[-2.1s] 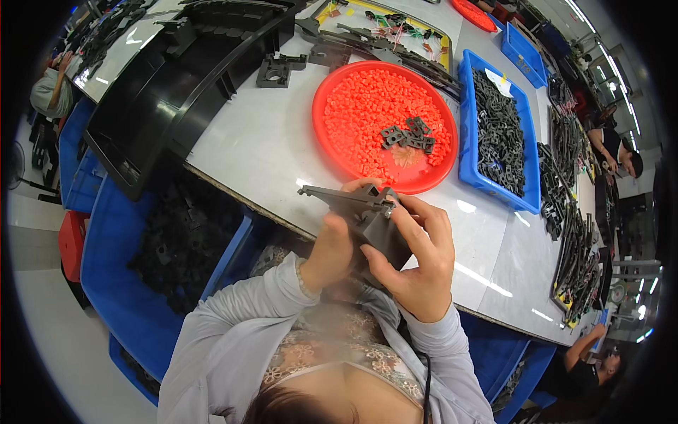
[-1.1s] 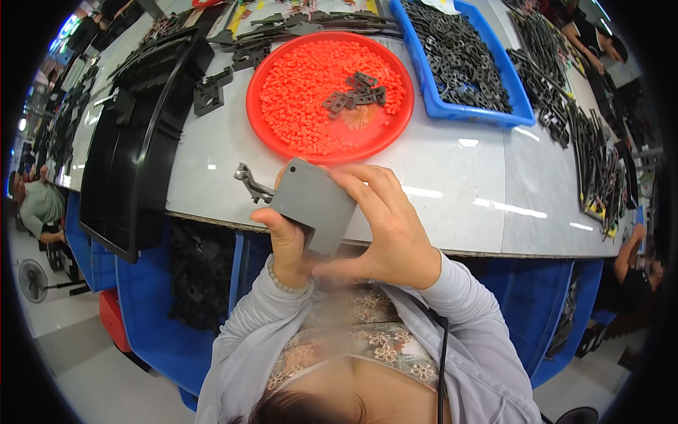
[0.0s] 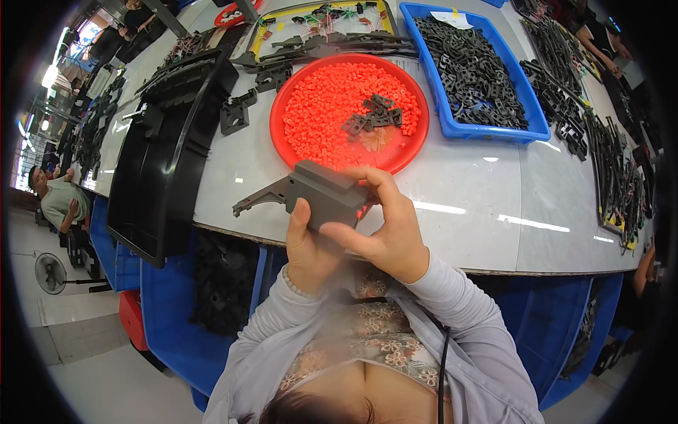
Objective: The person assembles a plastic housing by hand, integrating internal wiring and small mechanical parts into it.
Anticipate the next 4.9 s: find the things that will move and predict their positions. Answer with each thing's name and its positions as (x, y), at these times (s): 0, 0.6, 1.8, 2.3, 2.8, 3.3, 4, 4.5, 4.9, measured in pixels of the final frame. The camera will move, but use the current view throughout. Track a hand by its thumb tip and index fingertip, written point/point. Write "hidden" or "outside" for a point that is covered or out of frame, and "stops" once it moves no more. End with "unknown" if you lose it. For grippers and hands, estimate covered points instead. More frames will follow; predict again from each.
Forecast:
closed gray housing assembly with long plate: (318, 195) (160, 157) (148, 123) stops
open gray housing with round hole: (236, 113) (236, 113) (236, 113) (236, 113) (236, 113) (244, 132) (294, 194) (320, 196) (294, 205)
long gray plate with wired components: hidden hidden hidden (311, 45) outside outside (482, 32) (356, 186) (354, 272)
left hand: (289, 198)/(325, 170) (170, 170)/(160, 143) (154, 127)/(142, 115) (243, 238)/(240, 236) (243, 206)/(224, 190) (258, 144)/(243, 140) (254, 186)/(298, 171) (301, 187)/(319, 170) (298, 206)/(299, 151)
right hand: (329, 229)/(348, 171) (374, 219)/(383, 158) (388, 198)/(376, 171) (297, 44)/(303, 27) outside outside (504, 52)/(478, 48) (383, 215)/(385, 196) (374, 263)/(367, 244)

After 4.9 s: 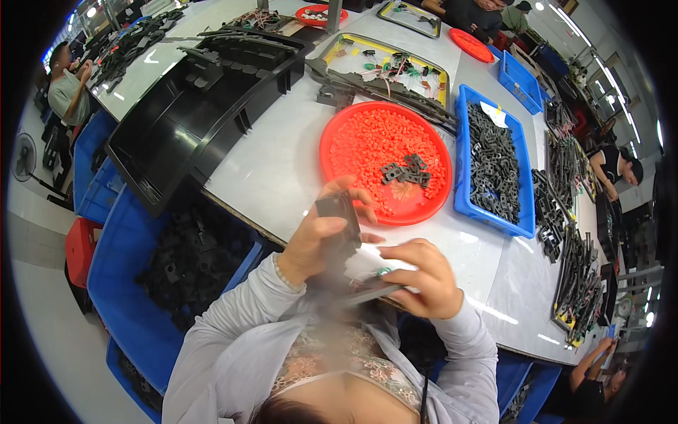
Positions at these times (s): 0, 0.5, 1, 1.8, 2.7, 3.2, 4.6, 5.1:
open gray housing with round hole: (339, 219) (324, 227) (358, 253) (379, 252) (373, 254) (327, 237) stops
long gray plate with wired components: (368, 293) (363, 340) (408, 252) (397, 257) (369, 251) (307, 205) (315, 205) (317, 204)
left hand: (344, 222)/(356, 177) (324, 252)/(343, 196) (368, 299)/(381, 221) (387, 301)/(400, 228) (385, 291)/(392, 253) (324, 235)/(340, 202) (329, 226)/(343, 210) (331, 226)/(343, 210)
right hand: (386, 289)/(389, 273) (377, 340)/(374, 329) (418, 275)/(412, 262) (410, 278)/(416, 258) (390, 263)/(388, 249) (425, 189)/(421, 178) (428, 203)/(426, 198) (414, 205)/(410, 203)

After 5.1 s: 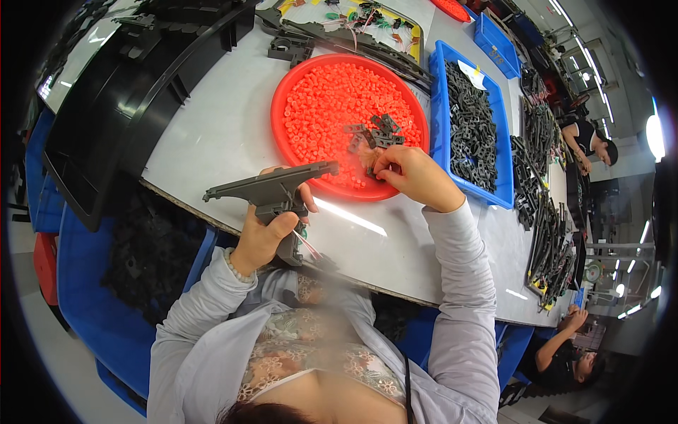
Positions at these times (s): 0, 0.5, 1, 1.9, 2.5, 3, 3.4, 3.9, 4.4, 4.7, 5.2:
open gray housing with round hole: (286, 224) (285, 224) (284, 223) (284, 223) (284, 224) (284, 222) (283, 222) (315, 224) (340, 240) (328, 226) (324, 231)
long gray plate with wired components: (271, 184) (271, 184) (271, 184) (272, 184) (273, 185) (273, 183) (268, 183) (298, 245) (334, 260) (314, 242) (306, 252)
small black two-hole clip: (379, 173) (376, 172) (375, 170) (373, 166) (373, 167) (375, 164) (383, 176) (356, 239) hidden hidden hidden
left hand: (291, 215)/(304, 186) (290, 214)/(303, 181) (289, 215)/(299, 180) (296, 213)/(296, 172) (297, 215)/(296, 173) (297, 214)/(296, 172) (287, 216)/(301, 177) (323, 292)/(342, 165) (358, 308)/(361, 189) (337, 292)/(342, 184) (329, 296)/(341, 188)
right hand: (386, 174)/(381, 171) (385, 168)/(382, 161) (360, 168)/(357, 159) (383, 172)/(381, 164) (379, 177)/(380, 155) (380, 170)/(372, 154) (384, 184)/(377, 164) (377, 256)/(375, 247) (366, 276)/(356, 254) (350, 261)/(342, 247) (346, 260)/(354, 247)

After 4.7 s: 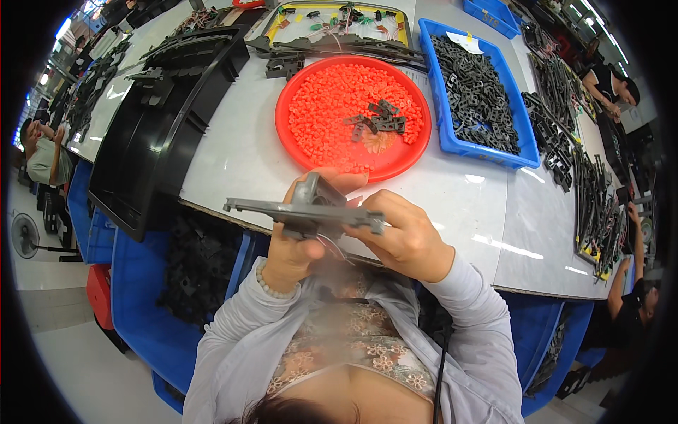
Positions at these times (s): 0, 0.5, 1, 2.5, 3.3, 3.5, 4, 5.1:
open gray housing with round hole: (318, 200) (315, 206) (313, 204) (301, 198) (308, 203) (312, 204) (315, 203) (317, 210)
long gray plate with wired components: (307, 216) (302, 226) (265, 183) (275, 215) (285, 224) (292, 228) (293, 223) (272, 230)
left hand: (323, 255)/(334, 166) (317, 260)/(334, 170) (297, 212)/(317, 148) (323, 206)/(298, 155) (326, 227)/(314, 161) (333, 233)/(316, 162) (330, 231)/(322, 164) (316, 240)/(314, 169)
right hand: (360, 238)/(348, 225) (355, 238)/(356, 222) (363, 235)/(358, 206) (356, 254)/(356, 230) (362, 222)/(364, 209) (361, 223)/(364, 213) (360, 223)/(364, 212) (353, 232)/(361, 218)

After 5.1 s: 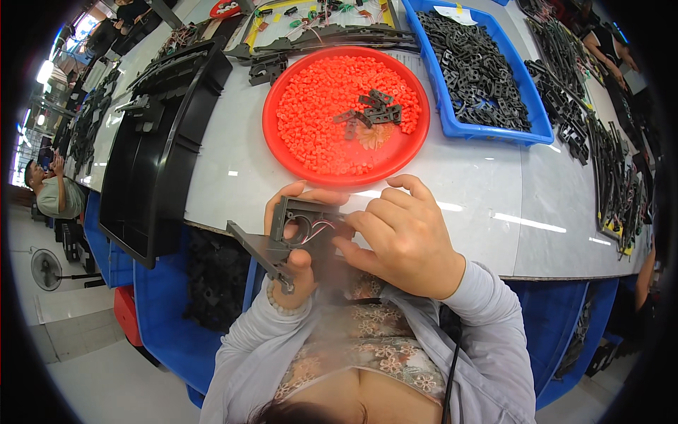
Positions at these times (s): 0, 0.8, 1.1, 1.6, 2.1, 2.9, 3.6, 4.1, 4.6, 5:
open gray housing with round hole: (305, 227) (306, 227) (306, 227) (307, 225) (311, 223) (304, 223) (303, 217) (303, 206) (313, 221) (323, 229)
long gray plate with wired components: (262, 253) (262, 251) (259, 250) (258, 249) (278, 253) (270, 243) (281, 232) (284, 218) (293, 215) (292, 207)
left hand: (302, 264)/(302, 180) (298, 262)/(302, 184) (292, 264)/(297, 184) (292, 263)/(294, 182) (318, 262)/(306, 180) (315, 252)/(306, 177) (313, 241)/(309, 174) (304, 232)/(314, 171) (285, 250)/(341, 177) (280, 227)/(347, 195)
right hand: (351, 241)/(357, 227) (351, 244)/(357, 226) (348, 243)/(356, 225) (347, 241)/(353, 218) (346, 235)/(349, 211) (386, 208)/(370, 192) (398, 230)/(392, 217) (347, 299)/(334, 279) (326, 238)/(326, 222) (332, 225)/(323, 205)

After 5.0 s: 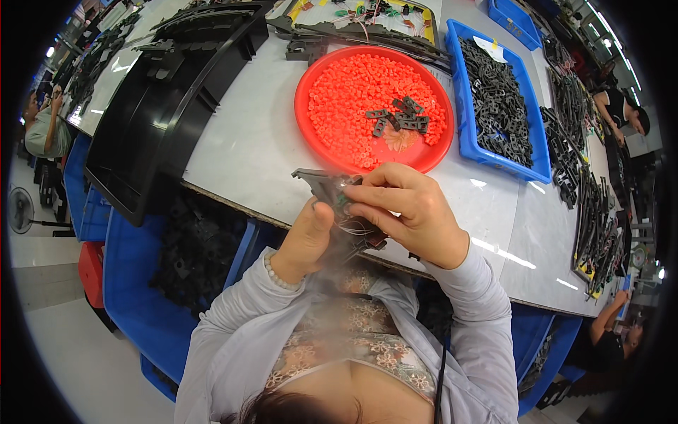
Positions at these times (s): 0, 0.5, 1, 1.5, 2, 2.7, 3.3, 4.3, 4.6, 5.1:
open gray housing with round hole: (350, 215) (353, 212) (339, 192) (333, 199) (334, 198) (334, 207) stops
long gray plate with wired components: (323, 187) (329, 192) (299, 181) (283, 191) (291, 204) (304, 224) (299, 223) (296, 227) (296, 227) (305, 222)
left hand: (315, 204)/(373, 188) (356, 203)/(368, 187) (336, 181)/(347, 159) (335, 187)/(336, 151) (339, 191)/(337, 153) (344, 200)/(335, 161) (342, 202)/(336, 163) (337, 204)/(333, 172) (338, 202)/(332, 171) (343, 201)/(341, 171)
right hand: (358, 213)/(354, 192) (356, 209)/(364, 180) (356, 226)/(344, 207) (424, 195)/(415, 199) (361, 239)/(364, 243) (361, 226)/(361, 245) (362, 231)/(360, 248) (352, 241)/(338, 213) (351, 241)/(339, 214) (368, 230)/(379, 206)

